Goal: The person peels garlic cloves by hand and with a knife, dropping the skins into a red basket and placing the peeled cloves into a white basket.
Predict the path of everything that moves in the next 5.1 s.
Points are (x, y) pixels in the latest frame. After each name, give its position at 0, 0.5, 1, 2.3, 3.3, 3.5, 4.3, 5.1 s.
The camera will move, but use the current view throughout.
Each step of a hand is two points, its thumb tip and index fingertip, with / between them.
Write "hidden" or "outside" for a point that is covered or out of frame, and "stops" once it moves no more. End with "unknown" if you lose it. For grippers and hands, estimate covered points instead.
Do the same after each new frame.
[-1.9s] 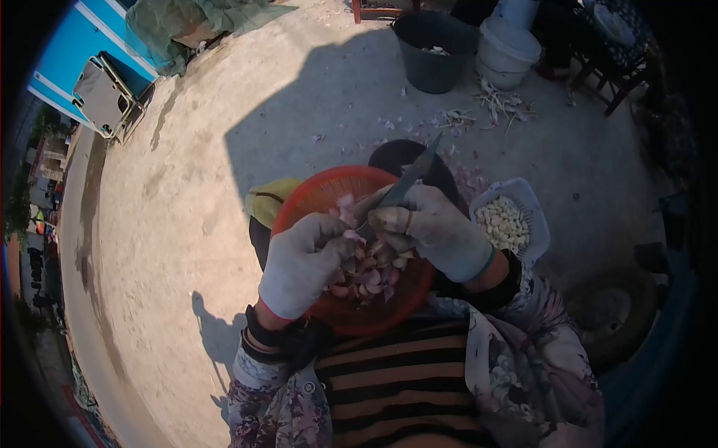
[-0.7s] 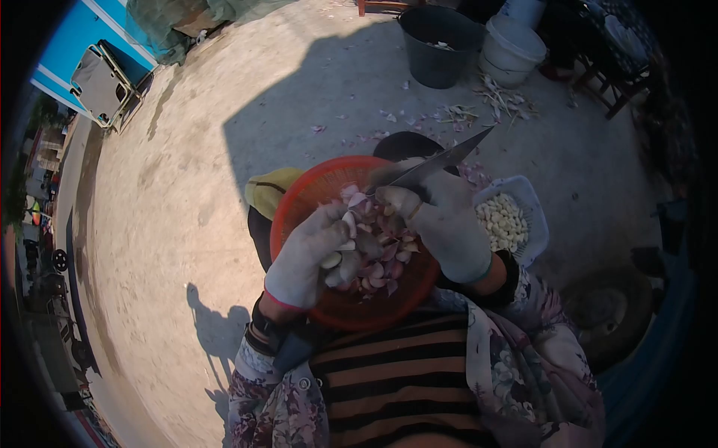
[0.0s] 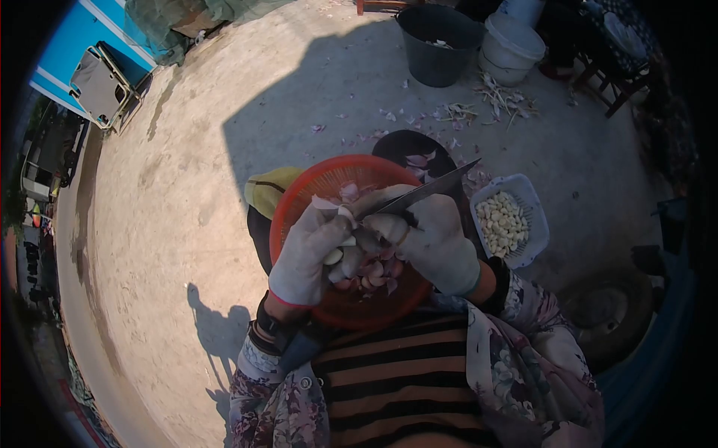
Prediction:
small kitchen knife: (422, 192) (427, 188) (428, 190) (408, 186) (401, 193) (399, 198) (454, 137) (430, 204)
garlic clove: (344, 215) (350, 218) (350, 220) (354, 236) (345, 232) (340, 229) (350, 236) (361, 238)
left hand: (344, 218)/(362, 212) (351, 221)/(359, 219) (354, 229)/(362, 224) (364, 243)/(360, 230) (329, 222)/(351, 229) (325, 220)/(348, 225) (336, 235)/(349, 224) (351, 236)/(370, 234)
right hand: (376, 227)/(364, 210) (381, 213)/(372, 200) (382, 216)/(372, 200) (377, 215)/(366, 211) (386, 213)/(365, 221) (387, 215)/(364, 222) (435, 142)/(416, 144) (386, 239)/(369, 224)

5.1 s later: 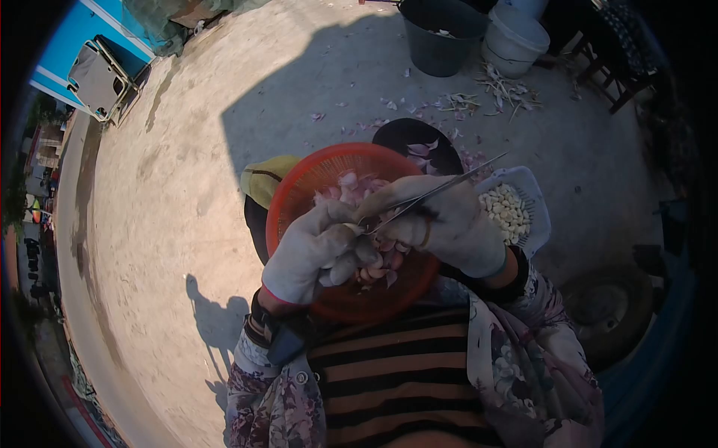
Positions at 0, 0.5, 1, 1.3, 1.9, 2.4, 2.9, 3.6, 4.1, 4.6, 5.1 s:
small kitchen knife: (432, 194) (422, 184) (490, 127) (469, 160) (461, 174) (439, 177) (416, 170) (411, 165) (432, 140) (406, 120) (405, 105)
garlic clove: hidden hidden hidden hidden hidden (355, 216) (352, 208) (346, 200) (352, 181) (352, 163) (343, 147)
left hand: (347, 227)/(368, 225) (362, 236)/(372, 239) (285, 215)/(302, 200) (321, 227)/(329, 227) (353, 260)/(343, 264) (335, 209)/(347, 210) (343, 204)/(347, 194) (345, 206)/(343, 197) (354, 192)/(349, 168) (351, 172)/(351, 151) (345, 153)/(334, 133)
right hand: (385, 230)/(367, 214) (373, 225)/(362, 206) (452, 157)/(451, 138) (422, 183)/(420, 165) (412, 213)/(401, 187) (399, 211)/(387, 194) (383, 200)/(368, 190) (388, 186)/(364, 181) (398, 157)/(378, 155) (389, 126)/(369, 147) (381, 112)/(367, 122)

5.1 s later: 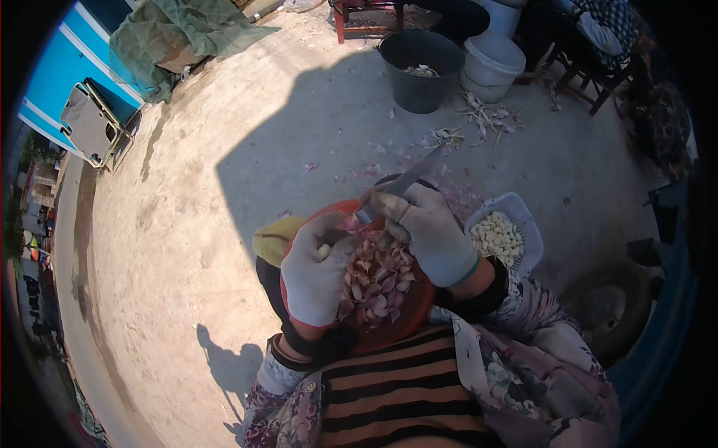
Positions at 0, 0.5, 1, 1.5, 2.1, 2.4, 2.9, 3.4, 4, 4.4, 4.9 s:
small kitchen knife: (398, 186) (396, 194) (398, 197) (421, 180) (406, 186) (404, 188) (405, 190) (405, 193) (476, 149) (464, 167) (448, 197)
left hand: (350, 233)/(338, 212) (326, 230)/(339, 222) (357, 235)/(358, 231) (348, 238)/(350, 223) (341, 229)/(345, 208) (340, 225)/(345, 209) (335, 228)/(342, 222) (350, 236)/(355, 225) (276, 244)/(286, 253) (333, 253)/(330, 252) (358, 261)/(350, 258)
right hand: (378, 196)/(366, 202) (382, 196)/(366, 206) (368, 223)/(361, 213) (387, 197)/(381, 194) (374, 211)/(364, 205) (375, 209)/(364, 206) (374, 213)/(366, 207) (371, 216)/(366, 212) (449, 178)/(441, 157) (437, 194)/(429, 175) (409, 210)/(411, 192)

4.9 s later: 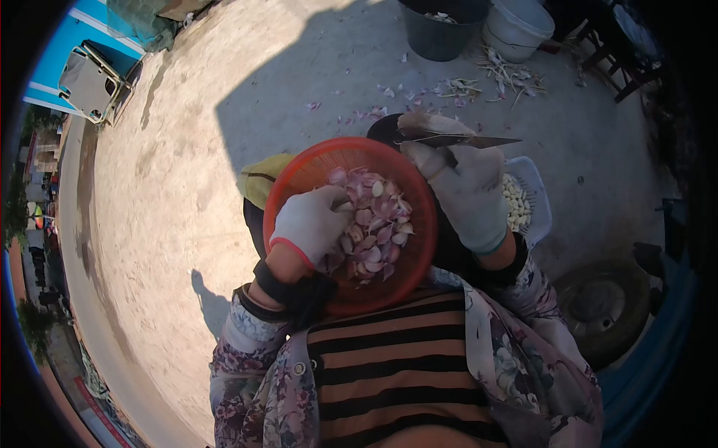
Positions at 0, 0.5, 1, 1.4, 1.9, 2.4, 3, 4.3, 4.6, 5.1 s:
small kitchen knife: (458, 141) (411, 160) (400, 157) (401, 151) (427, 138) (451, 131) (409, 140) (412, 143) (394, 150) (366, 181)
garlic clove: hidden (340, 207) (337, 207) (341, 203) (343, 203) (341, 188) (338, 177) (326, 181) (335, 186) (340, 206)
left hand: (348, 208)/(341, 203) (344, 213)/(340, 199) (338, 209)/(333, 197) (349, 210)/(339, 192) (338, 216)/(349, 183) (330, 192)/(344, 181) (345, 193)/(342, 162) (332, 180)/(327, 170) (338, 189)/(338, 182) (333, 222)/(338, 215)
right hand: (408, 151)/(412, 130) (373, 190)/(361, 174) (364, 192)/(354, 181) (371, 175)/(359, 175) (387, 160)/(374, 149) (394, 156)/(394, 140) (376, 161)/(361, 155) (373, 166)/(361, 156) (367, 180)/(362, 166) (356, 207)/(349, 196)

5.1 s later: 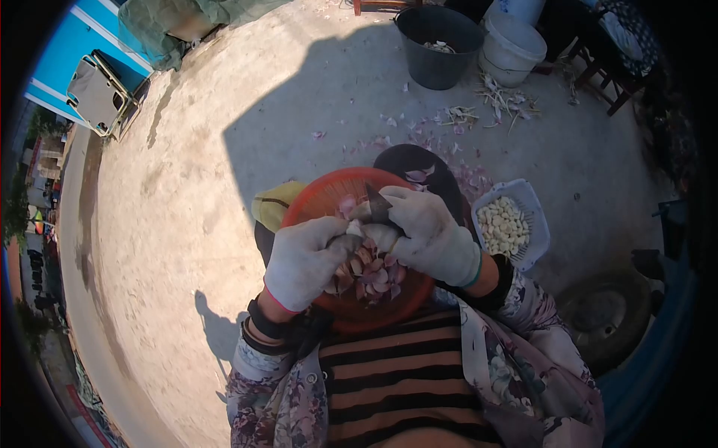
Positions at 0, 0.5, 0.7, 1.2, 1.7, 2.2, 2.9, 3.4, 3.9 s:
small kitchen knife: (378, 207) (383, 210) (390, 203) (394, 206) (398, 201) (397, 207) (396, 210) (402, 201) (390, 209)
garlic clove: (355, 230) (357, 248) (360, 248) (352, 247) (344, 231) (350, 230) (354, 236) (354, 218) (348, 232)
left hand: (347, 244)/(351, 238) (349, 262)/(355, 261) (348, 262)/(354, 262) (345, 255)/(351, 256) (337, 241)/(339, 239) (341, 243)/(342, 235) (349, 242)/(345, 240) (352, 237)/(352, 232) (336, 227)/(346, 234)
right hand: (369, 230)/(363, 220) (368, 241)/(357, 230) (372, 230)/(362, 220) (366, 243)/(356, 238) (370, 225)/(363, 217) (363, 234)/(355, 229) (366, 230)/(360, 229) (367, 217)/(360, 206) (360, 225)/(355, 221)

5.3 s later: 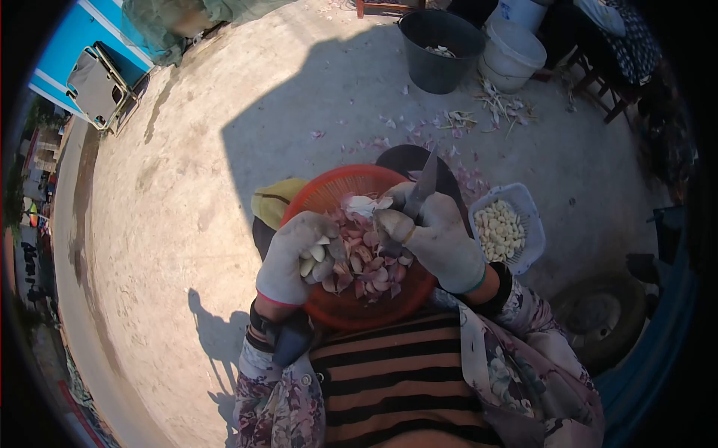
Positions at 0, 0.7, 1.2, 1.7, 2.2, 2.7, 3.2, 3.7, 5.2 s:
small kitchen knife: (420, 195) (393, 213) (410, 189) (420, 195) (420, 194) (406, 192) (403, 189) (418, 190) (408, 180)
garlic clove: hidden (347, 224) (354, 231) (345, 231) (352, 226) (351, 226) (355, 226) (353, 228) (364, 220)
left hand: (309, 227)/(331, 224) (350, 234)/(351, 210) (358, 238)/(356, 229) (349, 240)/(343, 231) (349, 239)/(344, 227) (343, 235)/(344, 218) (349, 239)/(344, 223) (340, 229)/(343, 221) (357, 223)/(354, 218)
right hand: (382, 213)/(376, 213) (375, 222)/(359, 231) (388, 193)/(373, 188) (374, 223)/(359, 207) (382, 221)/(364, 212) (374, 217)/(360, 211) (376, 207)/(364, 209) (376, 209)/(367, 199) (386, 192)/(371, 203)

